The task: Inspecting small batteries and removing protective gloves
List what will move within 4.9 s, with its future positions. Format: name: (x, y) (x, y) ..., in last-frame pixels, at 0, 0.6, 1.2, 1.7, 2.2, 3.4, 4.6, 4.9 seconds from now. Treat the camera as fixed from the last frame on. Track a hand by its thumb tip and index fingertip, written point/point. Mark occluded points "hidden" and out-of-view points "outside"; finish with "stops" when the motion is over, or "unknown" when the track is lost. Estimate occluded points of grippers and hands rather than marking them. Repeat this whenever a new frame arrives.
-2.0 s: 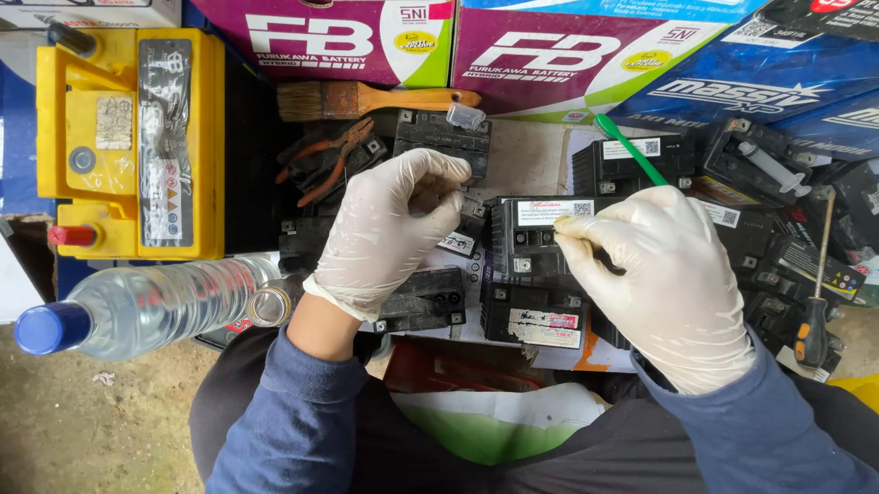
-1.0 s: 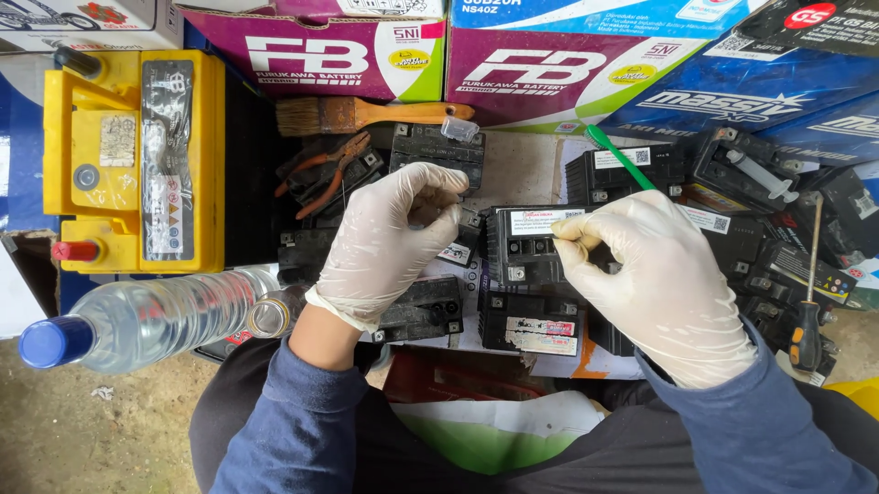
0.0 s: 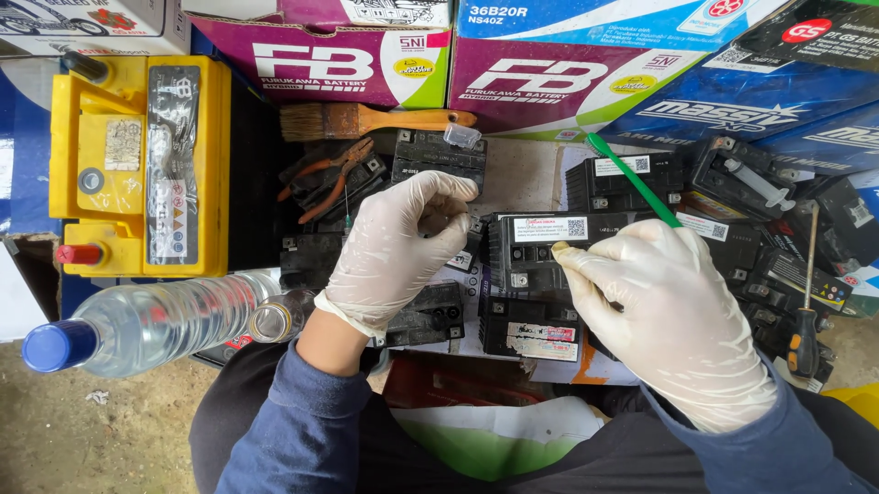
left hand: (461, 220)/(472, 196) (463, 225)/(477, 202) (465, 227)/(481, 203) (466, 229)/(482, 203) (480, 235)/(493, 207) (510, 251)/(523, 226) stops
right hand: (573, 267)/(562, 260) (584, 276)/(571, 256) (565, 259)/(565, 261) (569, 269)/(564, 266) (563, 265)/(559, 270) (592, 265)/(582, 253) (560, 261)/(562, 247) (564, 272)/(559, 256)

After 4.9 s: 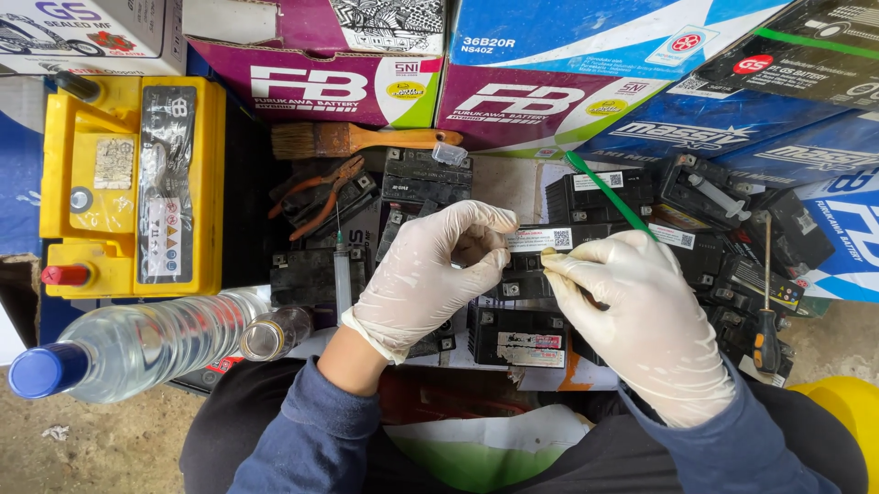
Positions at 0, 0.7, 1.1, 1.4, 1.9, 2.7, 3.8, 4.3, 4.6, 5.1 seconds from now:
small black battery with white QR label: (540, 262) (555, 262) (575, 268) (569, 263) (546, 259) (537, 263) (538, 261) (556, 263) stops
left hand: (501, 256)/(515, 230) (522, 261)/(545, 255) (556, 254)/(589, 237) (553, 253)/(594, 226) (511, 234)/(541, 208) (426, 268)/(433, 250) (512, 275)/(518, 267) (563, 264)/(571, 254) stops
right hand: (552, 277)/(546, 262) (597, 269)/(594, 237) (597, 265)/(595, 234) (604, 259)/(596, 234) (575, 270)/(575, 258) (577, 258)/(572, 254) (576, 248)/(575, 216) (579, 252)/(581, 212) stops

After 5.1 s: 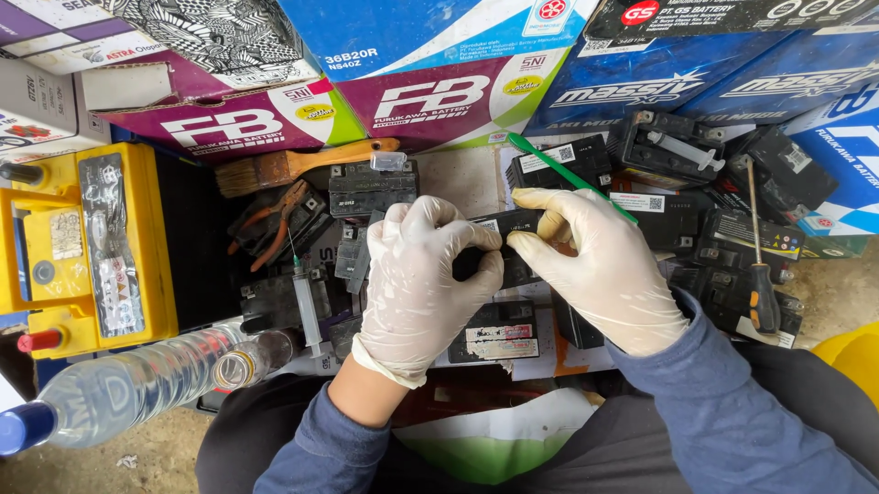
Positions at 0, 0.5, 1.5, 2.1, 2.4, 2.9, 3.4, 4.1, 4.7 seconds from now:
small black battery with white QR label: (500, 251) (491, 252) (487, 254) (489, 256) (482, 255) (482, 255) (482, 255) (482, 255) (514, 247)
left hand: (493, 256)/(495, 246) (490, 256)/(475, 202) (455, 234)/(449, 187) (462, 239)/(455, 194) (410, 215)/(411, 192) (411, 272)/(412, 252) (387, 260)/(402, 269) (419, 239)/(425, 233) (546, 245)/(552, 239)
right hand: (519, 243)/(516, 195) (516, 241)/(513, 193) (524, 254)/(519, 241) (533, 270)/(530, 259) (530, 265)/(530, 259) (521, 246)/(520, 239) (517, 257)/(508, 249) (583, 215)/(570, 174) (577, 228)/(567, 191)

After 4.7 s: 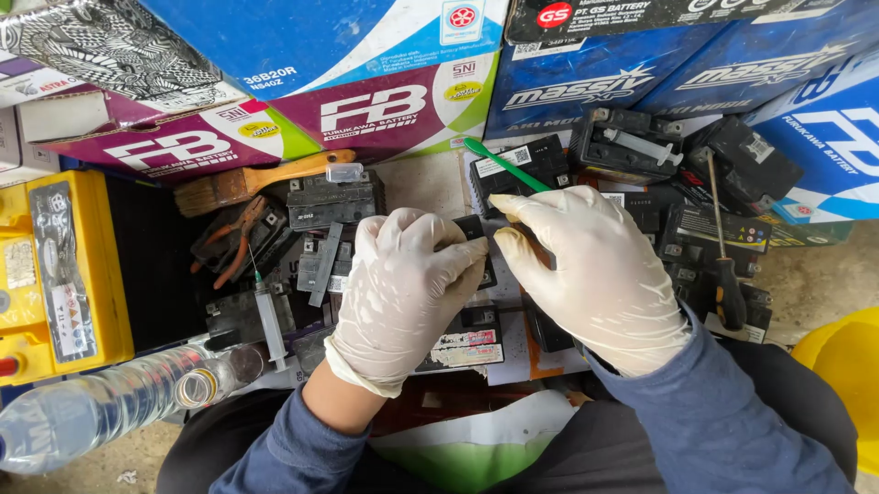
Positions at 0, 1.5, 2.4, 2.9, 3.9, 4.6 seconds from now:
small black battery with white QR label: (460, 255) (439, 264) (439, 264) (428, 261) stops
left hand: (481, 254)/(485, 248) (292, 252)/(290, 226) (331, 272)/(323, 246) (374, 276)/(360, 236) (392, 267)/(388, 230) (373, 259)/(381, 229)
right hand: (507, 236)/(497, 199) (486, 250)/(479, 252) (492, 265)/(489, 259) (484, 259)/(481, 252) (460, 269)/(458, 247) (474, 266)/(468, 259)

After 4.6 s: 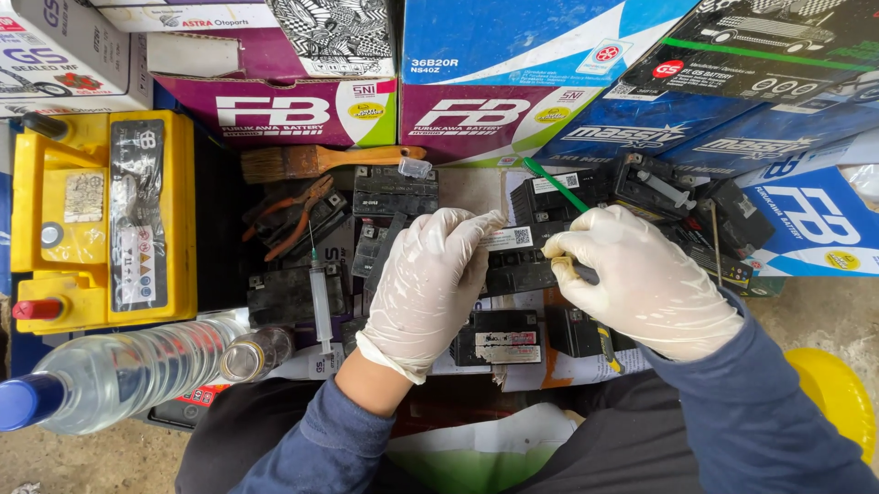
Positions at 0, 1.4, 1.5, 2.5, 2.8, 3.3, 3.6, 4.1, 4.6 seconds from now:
yellow and black handled pliers: (606, 340) (606, 340) (606, 340) (613, 268) (600, 260) (582, 255) (573, 252) (575, 251) (580, 253)
left hand: (476, 247)/(497, 218) (403, 255)/(403, 223) (421, 244)/(429, 213) (527, 294)/(520, 214) (531, 297)/(522, 215) (535, 299)/(525, 217) (533, 297)/(524, 217) (531, 296)/(523, 215) (545, 286)/(546, 236)
right hand: (561, 266)/(549, 260) (620, 233)/(607, 209) (617, 288)/(620, 257) (601, 301)/(590, 228) (591, 279)/(584, 245) (582, 259)/(578, 243) (574, 249)/(579, 248) (576, 247)/(579, 247) (571, 267)/(571, 229)

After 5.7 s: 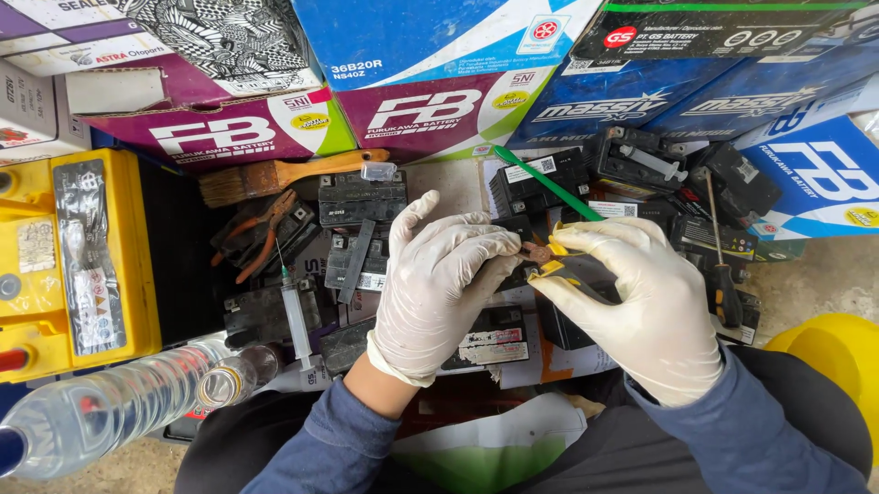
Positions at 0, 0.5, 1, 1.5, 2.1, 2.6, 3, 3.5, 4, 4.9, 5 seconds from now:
small black battery with white QR label: (488, 272) (488, 272) (488, 272) (488, 272) (488, 272) (488, 272) (488, 272) (488, 272) (490, 269) (532, 280) (530, 277)
yellow and black handled pliers: (562, 265) (630, 284) (600, 304) (594, 311) (603, 315) hidden hidden hidden (586, 310) stops
black battery cover strip: (356, 261) (356, 261) (356, 261) (356, 261) (356, 261) (356, 261) (358, 254) (360, 305) (362, 360) stops
left hand: (513, 249)/(510, 249) (523, 254)/(525, 253) (527, 253)/(533, 247) (537, 253)/(536, 251) (528, 253)/(519, 200) (358, 241)/(362, 208) (359, 290)/(344, 248) (359, 286)/(400, 220) (444, 278)/(432, 234) (430, 256)/(432, 253) (432, 255)/(428, 257)
right hand: (540, 281)/(561, 237) (610, 305)/(630, 272) (587, 316)/(607, 287) (583, 319)/(597, 291) (589, 313)/(610, 274) (559, 285)/(535, 252) (562, 282)/(530, 247) (571, 279)/(567, 236) (550, 256)/(546, 244) (593, 284)/(588, 229) (585, 285)/(581, 196)

